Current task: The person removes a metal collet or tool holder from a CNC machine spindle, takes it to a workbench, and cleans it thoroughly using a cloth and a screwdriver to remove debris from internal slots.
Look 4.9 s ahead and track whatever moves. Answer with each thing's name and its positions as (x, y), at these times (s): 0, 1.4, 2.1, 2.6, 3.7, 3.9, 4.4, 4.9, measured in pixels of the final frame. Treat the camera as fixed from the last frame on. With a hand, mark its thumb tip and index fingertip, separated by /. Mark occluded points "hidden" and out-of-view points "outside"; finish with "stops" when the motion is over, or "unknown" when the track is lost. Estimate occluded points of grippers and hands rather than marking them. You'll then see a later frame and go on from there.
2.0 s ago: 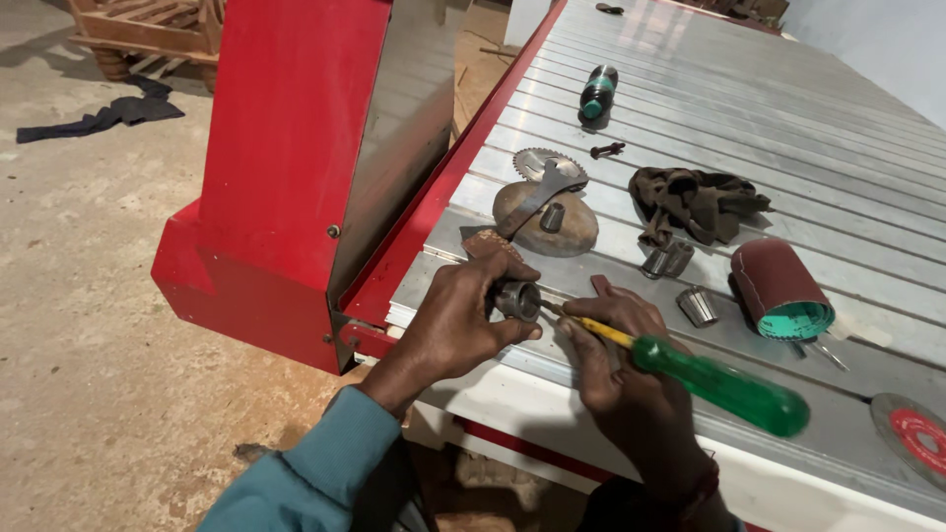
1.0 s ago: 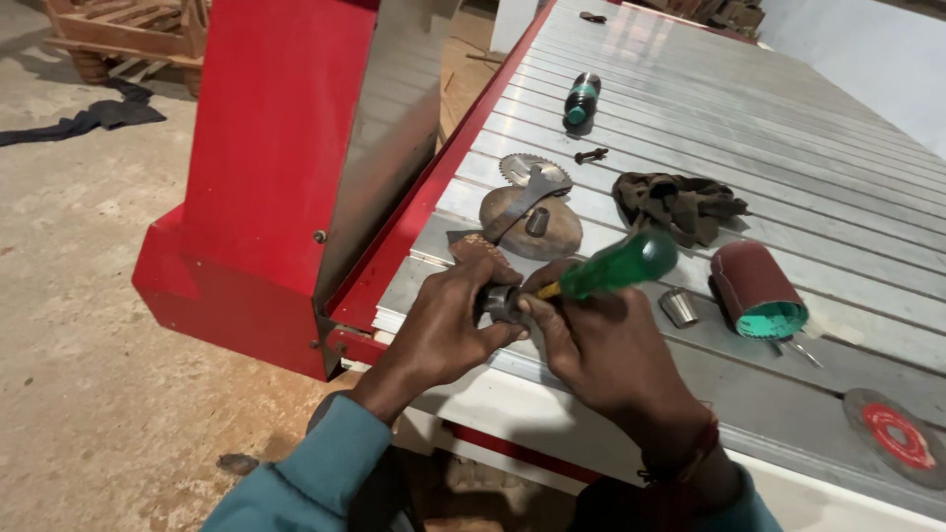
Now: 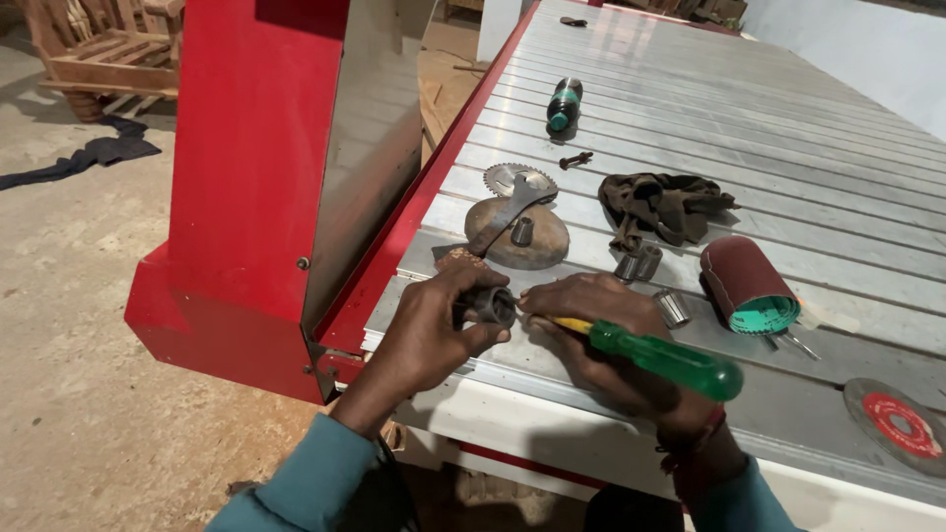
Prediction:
green-handled screwdriver: (633, 347) (642, 301) (654, 260) (658, 341) (647, 348) (612, 397) (642, 268) (546, 275)
right hand: (532, 327)/(529, 310) (550, 322)/(544, 312) (553, 305)/(547, 304) (561, 331)/(543, 311) (549, 344)/(541, 326) (532, 345)/(524, 332) (543, 311)/(541, 311) (505, 307)/(504, 296)

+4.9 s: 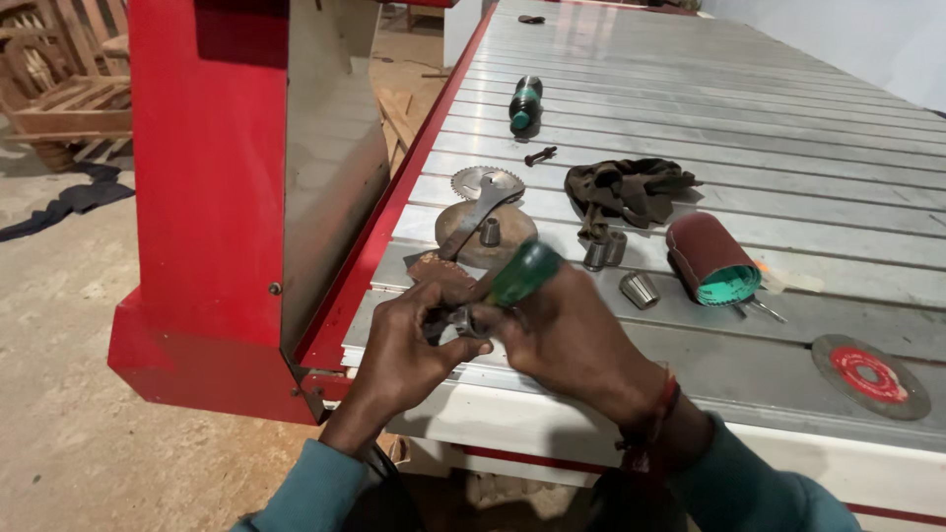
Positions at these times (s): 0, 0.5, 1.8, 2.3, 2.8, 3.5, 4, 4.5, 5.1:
green-handled screwdriver: (514, 281) (602, 255) (626, 339) (608, 373) (633, 287) (611, 354) (639, 331) (601, 365) (635, 305)
right hand: (477, 315)/(476, 304) (518, 314)/(522, 322) (527, 332)/(512, 317) (516, 346)/(499, 325) (527, 319)/(525, 315) (508, 339)/(496, 321) (522, 339)/(515, 326) (509, 346)/(493, 321) (530, 327)/(519, 312)

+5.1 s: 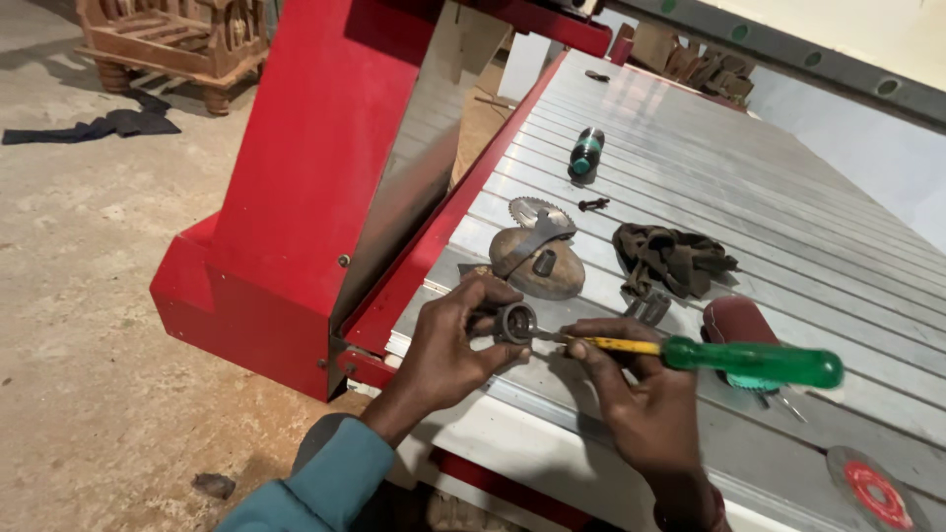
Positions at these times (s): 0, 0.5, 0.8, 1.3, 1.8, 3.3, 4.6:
green-handled screwdriver: (695, 355) (678, 374) (664, 365) (661, 323) (667, 355) (674, 401) (685, 390)
left hand: (527, 354)/(517, 302) (523, 361)/(523, 307) (521, 363)/(526, 311) (521, 362)/(527, 314) (526, 360)/(527, 307) (527, 367)/(534, 312) (520, 365)/(532, 315)
right hand: (582, 352)/(574, 335) (576, 353)/(565, 332) (568, 350)/(558, 326) (565, 346)/(564, 330) (565, 353)/(560, 338) (574, 363)/(567, 340) (574, 364)/(570, 356)

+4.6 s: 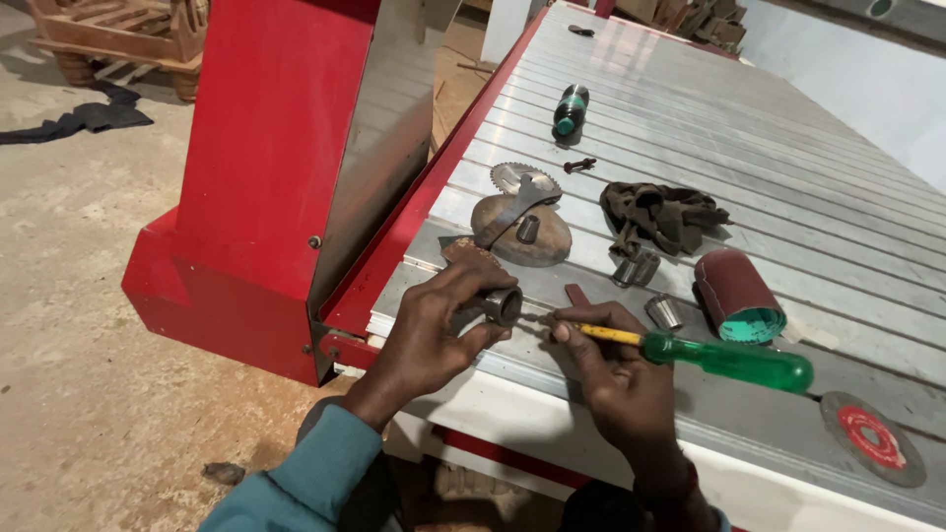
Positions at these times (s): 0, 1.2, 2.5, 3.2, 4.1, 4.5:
dark metal collet nut: (503, 306) (553, 278) (534, 314) (488, 269) (460, 230) (457, 239)
green-handled screwdriver: (677, 349) (812, 351) (792, 347) (768, 332) (615, 257) (588, 241)
dark olive cloth: (661, 216) (661, 216) (661, 216) (661, 216) (661, 216) (634, 210)
left hand: (508, 338)/(515, 285) (554, 305)/(582, 249) (549, 327)/(550, 291) (470, 230)/(511, 240) (460, 226)/(459, 204) (470, 241)/(469, 221)
right hand: (562, 332)/(558, 324) (699, 305)/(691, 297) (681, 308)/(679, 300) (680, 300)/(656, 305) (598, 235)/(586, 219) (639, 194)/(632, 163)

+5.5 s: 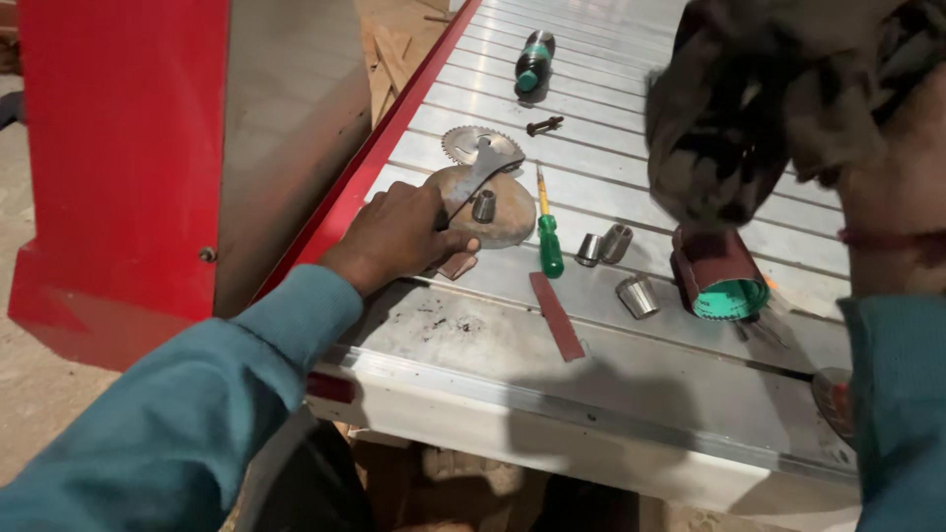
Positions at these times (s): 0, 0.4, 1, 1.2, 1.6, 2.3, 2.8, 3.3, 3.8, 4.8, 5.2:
dark metal collet nut: hidden hidden hidden hidden hidden hidden hidden (227, 238) (244, 233) (203, 251) (199, 253)
dark olive cloth: (769, 103) (815, 263) (690, 390) (687, 384) (667, 376) (452, 313) (276, 309) (580, 355) (296, 324) (621, 457) (569, 419)
reddish-brown sandpaper strip: (556, 315) (556, 315) (560, 315) (597, 306) (618, 286) (610, 286) stops
wide silver slotted collet: (637, 297) (637, 297) (637, 297) (637, 297) (644, 282) (659, 283) stops
left hand: (472, 245)/(457, 178) (494, 200)/(475, 161) (541, 318)/(550, 297) (579, 303)/(580, 287) (610, 275)/(600, 252) (173, 163)/(236, 191) (90, 141)/(186, 174) (263, 234)/(249, 187) (286, 226)/(253, 184) (230, 217)/(248, 208) (225, 222)/(241, 214)
right hand: (845, 87)/(901, 39) (863, 200)/(892, 157) (677, 426)/(696, 347) (676, 417)/(697, 346) (661, 377)/(686, 339) (442, 308)/(471, 275) (274, 271)/(273, 244) (572, 342)/(614, 304) (274, 356)/(270, 302) (655, 514)/(652, 465) (577, 458)/(566, 401)

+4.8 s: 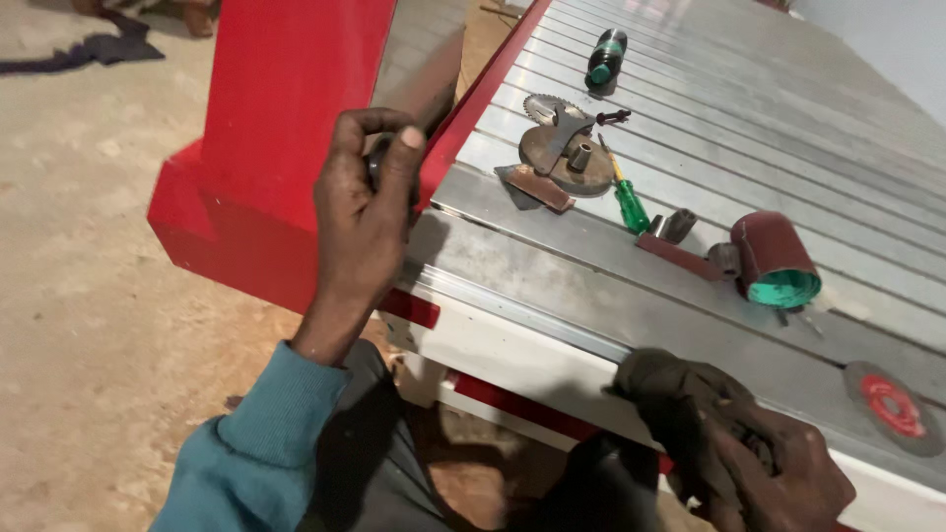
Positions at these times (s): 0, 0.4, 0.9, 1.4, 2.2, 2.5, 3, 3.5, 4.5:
dark metal collet nut: (380, 158) (379, 158) (359, 159) (373, 154) (438, 192) (414, 164) (456, 187) (505, 220) (510, 230)
dark olive cloth: (683, 411) (641, 366) (421, 277) (458, 289) (729, 429) (565, 360) (423, 351) (589, 376) (632, 340)
left hand: (413, 128)/(413, 127) (410, 131)/(408, 132) (383, 124)/(381, 123) (408, 128)/(403, 133) (430, 149)/(440, 167) (401, 123)/(425, 153) (499, 192)/(456, 158) (582, 212)/(552, 178) (608, 251)/(598, 318)
right hand: (714, 461)/(719, 414) (648, 400)/(646, 345) (441, 318)/(433, 278) (495, 322)/(484, 271) (765, 473)/(762, 402) (569, 366)/(578, 332) (441, 349)/(438, 312) (651, 351)/(640, 319) (714, 325)/(658, 277)

